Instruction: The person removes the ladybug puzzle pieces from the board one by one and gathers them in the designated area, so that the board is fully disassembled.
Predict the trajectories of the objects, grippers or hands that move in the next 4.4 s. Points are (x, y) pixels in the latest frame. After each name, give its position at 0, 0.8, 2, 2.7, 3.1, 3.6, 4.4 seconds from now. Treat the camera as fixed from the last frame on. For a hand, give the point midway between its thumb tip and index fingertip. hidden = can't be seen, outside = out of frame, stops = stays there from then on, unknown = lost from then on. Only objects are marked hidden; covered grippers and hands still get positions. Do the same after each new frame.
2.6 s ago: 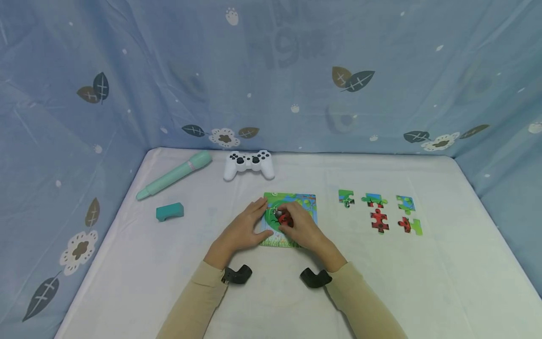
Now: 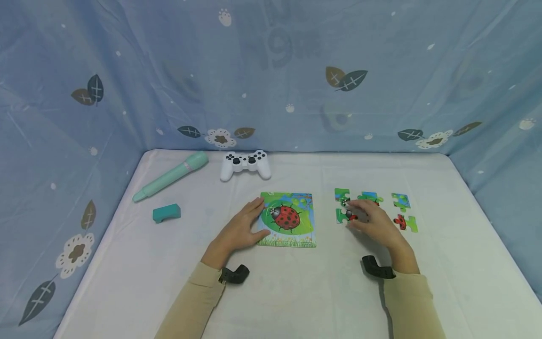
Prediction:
light green corner puzzle piece: (306, 238) (305, 237) (303, 234) (351, 224) (397, 238) (411, 245) (411, 244)
left hand: (268, 218) (275, 222) (293, 237) stops
right hand: (350, 214) (305, 231) (305, 232) (356, 224) (402, 237) (417, 244) (417, 241)

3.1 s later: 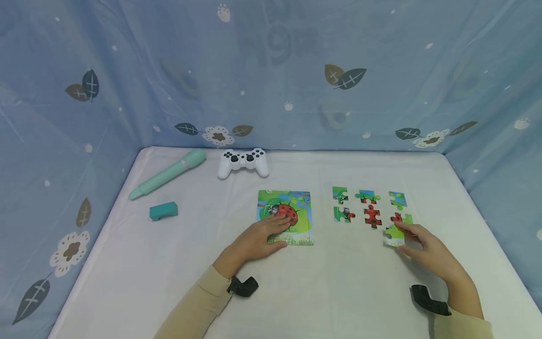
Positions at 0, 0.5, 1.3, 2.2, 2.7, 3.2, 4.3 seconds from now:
light green corner puzzle piece: (394, 236) (408, 243) stops
grass edge puzzle piece with ladybug legs: (290, 238) (290, 238) (290, 238) (290, 238) (283, 237) (284, 236) (326, 227)
left hand: (290, 236) (290, 235) (290, 236) (276, 232) stops
right hand: (399, 235) (413, 242) (414, 239) (315, 232) (289, 233) (289, 234) (333, 228)

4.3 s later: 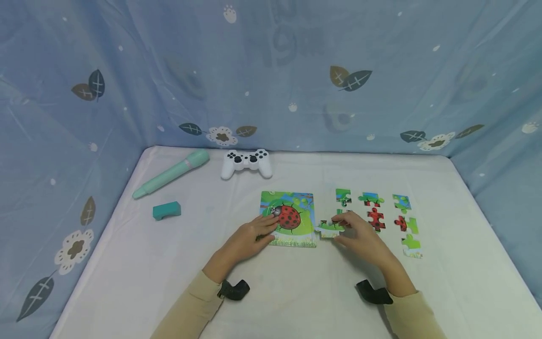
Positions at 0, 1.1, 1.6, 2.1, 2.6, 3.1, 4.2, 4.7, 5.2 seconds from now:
grass edge puzzle piece with ladybug legs: (329, 230) (381, 244) (380, 243) (384, 245) stops
green and white corner puzzle piece: (270, 237) (270, 237) (270, 237) (270, 237) (270, 237) (269, 236) (269, 230) (283, 218) (333, 231)
left hand: (278, 232) (278, 232) (277, 232) (277, 232) (267, 228) stops
right hand: (336, 230) (387, 246) (379, 237) (333, 234) (283, 231) (272, 230) (271, 229) (286, 220) (337, 230)

